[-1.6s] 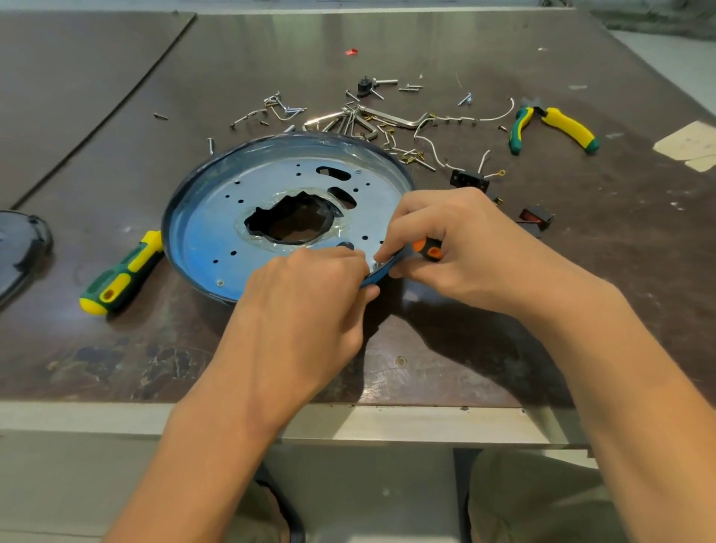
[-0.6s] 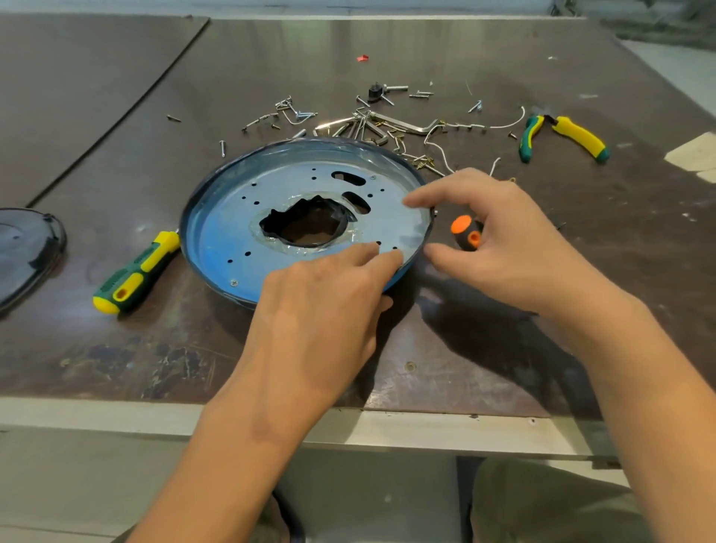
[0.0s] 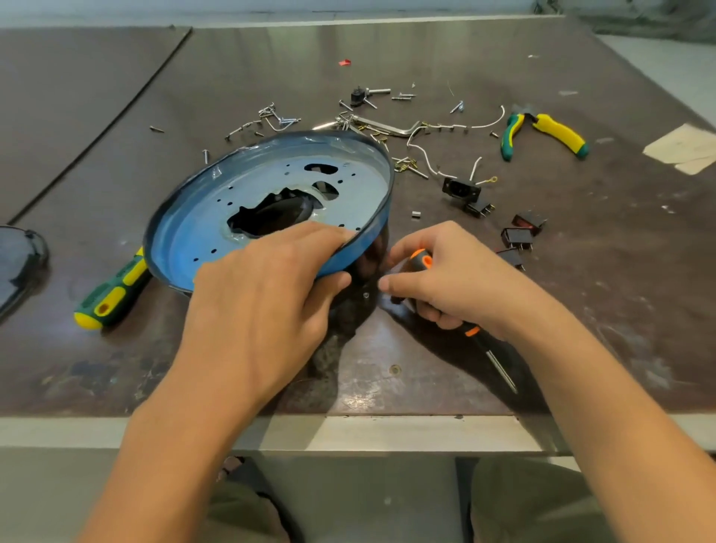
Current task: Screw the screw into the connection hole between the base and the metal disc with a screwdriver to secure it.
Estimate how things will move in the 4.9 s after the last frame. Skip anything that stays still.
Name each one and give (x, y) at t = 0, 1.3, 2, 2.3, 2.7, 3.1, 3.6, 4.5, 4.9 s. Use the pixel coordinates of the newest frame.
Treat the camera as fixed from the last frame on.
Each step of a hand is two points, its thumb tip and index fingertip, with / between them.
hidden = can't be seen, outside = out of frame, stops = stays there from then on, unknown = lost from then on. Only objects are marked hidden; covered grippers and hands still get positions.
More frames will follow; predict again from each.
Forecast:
black round base with blue metal disc: (272, 218) (258, 203) (256, 202) (251, 204) (249, 205) (246, 206) (245, 205) (236, 184) (247, 171)
black and orange screwdriver: (461, 316) (438, 311) (437, 315) (437, 317) (439, 319) (439, 321) (438, 323) (422, 320) (416, 318)
left hand: (345, 270)/(353, 239) (384, 253)/(371, 237) (355, 245)/(355, 251) (348, 243)/(350, 251) (348, 246)/(353, 251) (350, 259)/(356, 258) (341, 255)/(349, 259) (336, 220)/(334, 236) (323, 211)/(320, 228)
right hand: (378, 284)/(382, 273) (380, 242)/(376, 247) (380, 251)/(350, 242) (379, 251)/(350, 243) (378, 255)/(348, 248) (378, 259)/(347, 250) (376, 257)/(345, 251) (373, 247)/(363, 240) (365, 239)/(383, 258)

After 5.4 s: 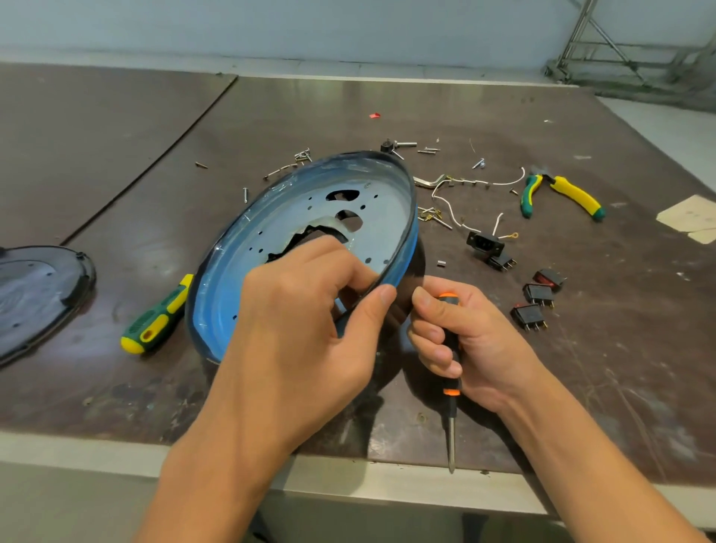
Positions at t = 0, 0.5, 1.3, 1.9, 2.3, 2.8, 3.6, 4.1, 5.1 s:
black round base with blue metal disc: (307, 244) (310, 246) (308, 248) (304, 248) (302, 248) (297, 251) (307, 246) (355, 212) (320, 209)
black and orange screwdriver: (451, 374) (452, 374) (461, 373) (460, 374) (460, 375) (459, 378) (455, 374) (467, 355) (497, 325)
small silver nut: hidden hidden hidden hidden hidden hidden hidden (442, 265) (435, 221)
left hand: (388, 282)/(373, 299) (372, 261)/(393, 276) (387, 306)/(398, 299) (389, 276)/(376, 310) (390, 310)/(397, 317) (399, 307)/(371, 318) (420, 316)/(394, 299) (370, 256)/(361, 241) (294, 226)/(280, 260)
right hand: (409, 295)/(406, 298) (419, 296)/(393, 297) (419, 297)/(398, 295) (417, 297)/(390, 293) (417, 298)/(390, 292) (413, 302)/(387, 294) (415, 289)/(398, 301) (446, 254)/(444, 279) (443, 231)/(438, 211)

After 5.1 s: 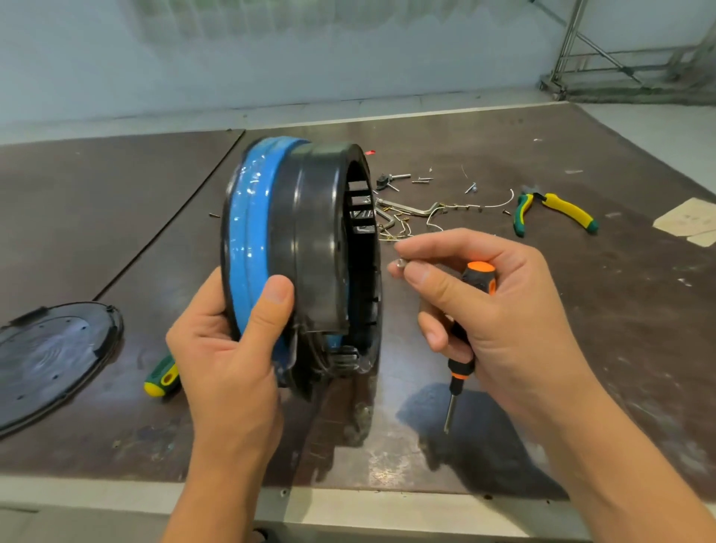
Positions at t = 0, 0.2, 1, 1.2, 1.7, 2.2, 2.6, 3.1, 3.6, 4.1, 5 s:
black round base with blue metal disc: (302, 260) (305, 262) (343, 249) (348, 254) (337, 291) (363, 310) (364, 311) (363, 312) (377, 315) stops
black and orange screwdriver: (463, 353) (463, 348) (457, 366) (472, 365) (504, 410) (551, 447) (569, 412) (504, 299) (497, 295) (493, 296) (461, 310)
small silver screw: hidden hidden hidden hidden hidden hidden (441, 347) (443, 356) (445, 365) stops
small silver nut: (401, 263) (392, 264) (399, 282) hidden hidden hidden hidden hidden hidden hidden hidden
left hand: (278, 279)/(273, 306) (271, 277)/(272, 283) (345, 294)/(327, 305) (366, 303)/(356, 279) (417, 345)/(410, 307) (442, 371)/(432, 353) (445, 369)/(425, 350) (442, 372)/(431, 360) (441, 392)/(433, 378) (445, 392)/(437, 372) (448, 390)/(436, 374)
right hand: (409, 271)/(401, 255) (397, 272)/(395, 263) (403, 292)/(402, 293) (409, 300)/(411, 306) (437, 336)/(445, 344) (477, 356)/(501, 377) (509, 305)/(478, 319) (527, 253)/(536, 236) (501, 272)/(522, 228) (493, 276)/(509, 227) (454, 268)/(447, 243)

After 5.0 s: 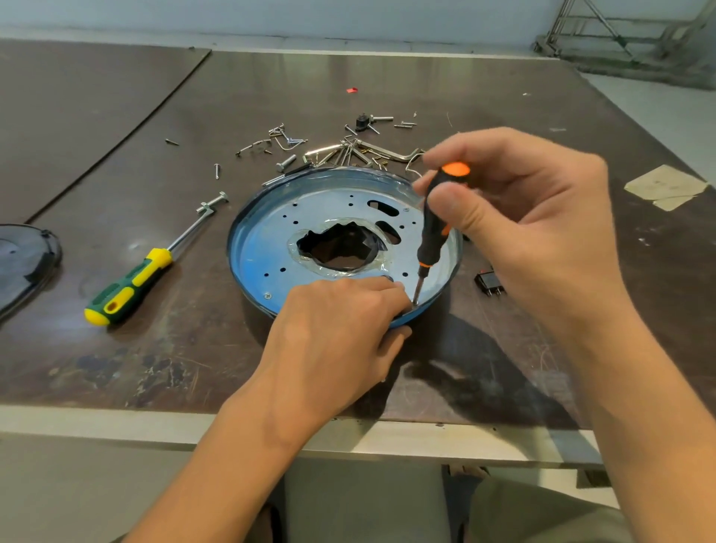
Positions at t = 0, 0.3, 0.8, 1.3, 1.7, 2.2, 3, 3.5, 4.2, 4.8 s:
black and orange screwdriver: (433, 235) (455, 244) (441, 233) (437, 237) (432, 240) (449, 236) (439, 240) (418, 238) (445, 232) (442, 231)
right hand: (430, 187)/(425, 160) (428, 178)/(442, 188) (435, 169)/(466, 160) (421, 183)/(441, 163) (416, 190)/(431, 165) (446, 175)/(467, 159) (416, 188)/(437, 174) (400, 191)/(411, 167) (459, 158)/(446, 156) (477, 154)/(426, 154)

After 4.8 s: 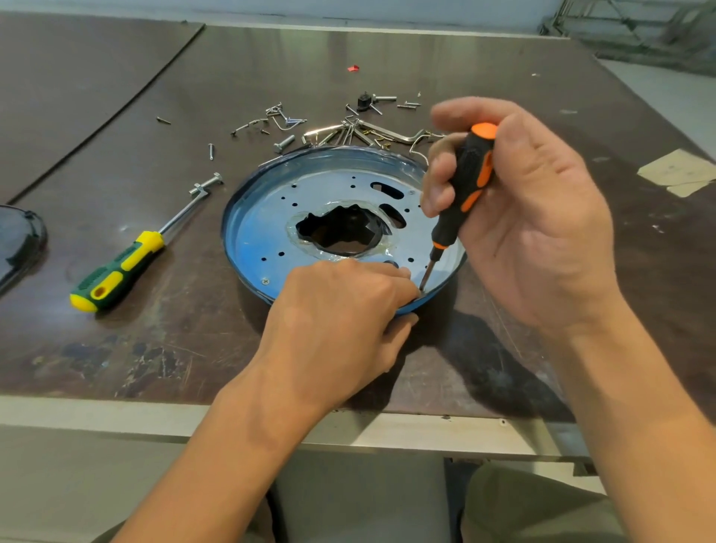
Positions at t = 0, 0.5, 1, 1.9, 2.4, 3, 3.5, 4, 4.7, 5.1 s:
black and orange screwdriver: (455, 210) (450, 209) (445, 211) (444, 211) (444, 212) (449, 213) (444, 208) (441, 209) (446, 207) (470, 206)
right hand: (497, 123)/(441, 124) (473, 134)/(428, 136) (457, 143)/(426, 142) (474, 129)/(424, 136) (470, 127)/(427, 129) (485, 121)/(437, 132) (425, 138)/(443, 134) (449, 130)/(425, 130) (459, 146)/(423, 133) (472, 134)/(480, 129)

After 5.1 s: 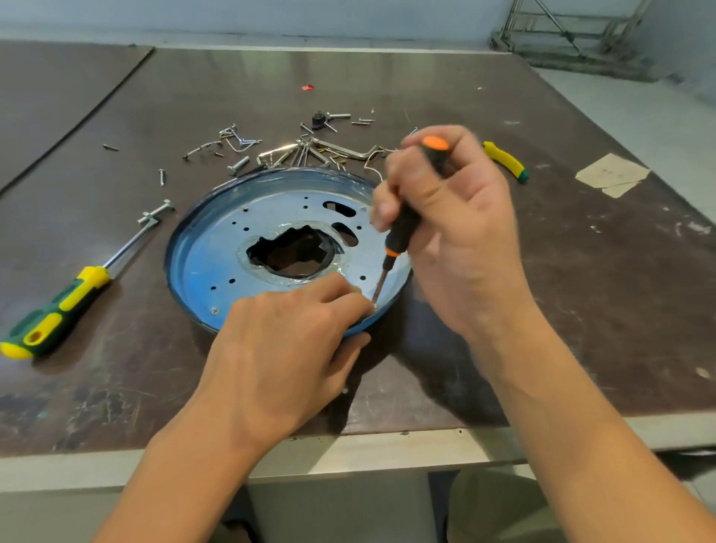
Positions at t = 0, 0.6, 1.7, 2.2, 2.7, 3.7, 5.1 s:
black round base with blue metal disc: (291, 254) (258, 258) (198, 294) (210, 311) (223, 313) (251, 182) (315, 175)
black and orange screwdriver: (404, 227) (489, 203) (379, 246) (384, 244) (394, 247) (484, 239) (434, 266)
left hand: (365, 338)/(365, 316) (340, 353)/(323, 303) (301, 415)/(294, 337) (319, 394)/(337, 326) (374, 293)/(347, 256) (220, 153)/(234, 123) (305, 215)/(317, 159)
right hand: (398, 160)/(405, 154) (462, 210)/(453, 207) (372, 255)/(364, 236) (371, 247)/(375, 245) (380, 253)/(385, 258) (422, 167)/(420, 162) (386, 177)/(376, 181)

